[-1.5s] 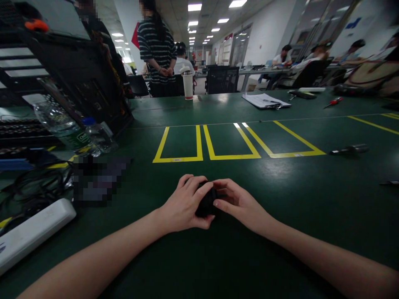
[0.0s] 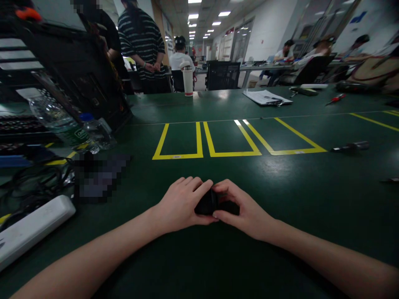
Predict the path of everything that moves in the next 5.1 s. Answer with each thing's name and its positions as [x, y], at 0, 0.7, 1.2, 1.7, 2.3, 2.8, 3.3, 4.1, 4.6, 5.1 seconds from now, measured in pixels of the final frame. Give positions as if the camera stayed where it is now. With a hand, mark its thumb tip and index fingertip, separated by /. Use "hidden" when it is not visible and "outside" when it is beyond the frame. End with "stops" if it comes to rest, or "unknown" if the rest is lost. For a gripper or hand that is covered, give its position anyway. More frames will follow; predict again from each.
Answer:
black computer mouse: [206, 202] [206, 200] [206, 199] [206, 199] [206, 200] [206, 199] [206, 201] [197, 198] [193, 196] [193, 196]
left hand: [216, 220]/[215, 185] [217, 219]/[210, 188] [219, 223]/[210, 187] [219, 223]/[209, 189] [218, 224]/[210, 188] [217, 223]/[209, 189] [217, 224]/[209, 189] [208, 221]/[200, 186] [205, 214]/[196, 183] [206, 216]/[196, 183]
right hand: [217, 215]/[212, 194] [217, 212]/[212, 194] [217, 212]/[211, 193] [216, 211]/[213, 194] [217, 211]/[212, 193] [217, 214]/[213, 196] [218, 217]/[213, 198] [208, 211]/[202, 190] [205, 206]/[198, 191] [205, 206]/[199, 190]

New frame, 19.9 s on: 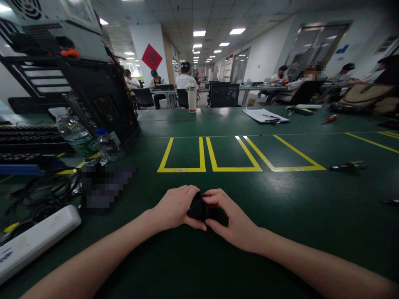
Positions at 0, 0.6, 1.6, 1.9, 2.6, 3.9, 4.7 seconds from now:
black computer mouse: [197, 208] [197, 207] [197, 207] [197, 207] [197, 207] [198, 209] [197, 218]
left hand: [205, 230]/[199, 199] [206, 231]/[200, 198] [207, 231]/[200, 199] [206, 231]/[200, 199] [206, 230]/[200, 199] [206, 233]/[200, 199] [207, 239]/[200, 204]
right hand: [211, 222]/[203, 203] [210, 223]/[204, 203] [210, 220]/[202, 199] [211, 220]/[203, 202] [210, 220]/[203, 198] [210, 223]/[203, 200] [210, 236]/[204, 221]

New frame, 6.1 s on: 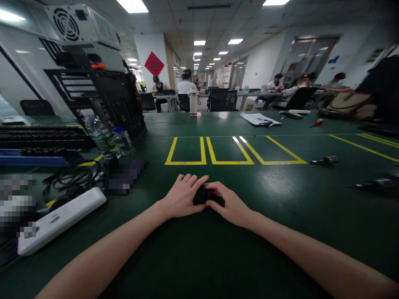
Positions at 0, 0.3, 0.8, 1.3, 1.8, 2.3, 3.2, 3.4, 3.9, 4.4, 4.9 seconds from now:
black computer mouse: [201, 195] [204, 195] [206, 193] [201, 187] [191, 217] [139, 236] [160, 191] [211, 181] [211, 182] [210, 184] [209, 185]
left hand: [207, 206]/[208, 178] [207, 206]/[210, 182] [208, 203]/[210, 179] [208, 201]/[204, 176] [199, 233]/[203, 200] [150, 241]/[149, 225] [168, 198]/[167, 187] [214, 189]/[213, 176] [212, 192]/[217, 170] [214, 196]/[217, 170] [217, 196]/[218, 172]
right hand: [210, 203]/[206, 191] [213, 200]/[209, 185] [218, 205]/[213, 184] [216, 202]/[211, 184] [199, 219]/[199, 199] [214, 199]/[211, 192] [211, 195]/[207, 191] [214, 183]/[212, 173] [215, 191]/[214, 175] [216, 185]/[213, 179] [215, 188]/[215, 180]

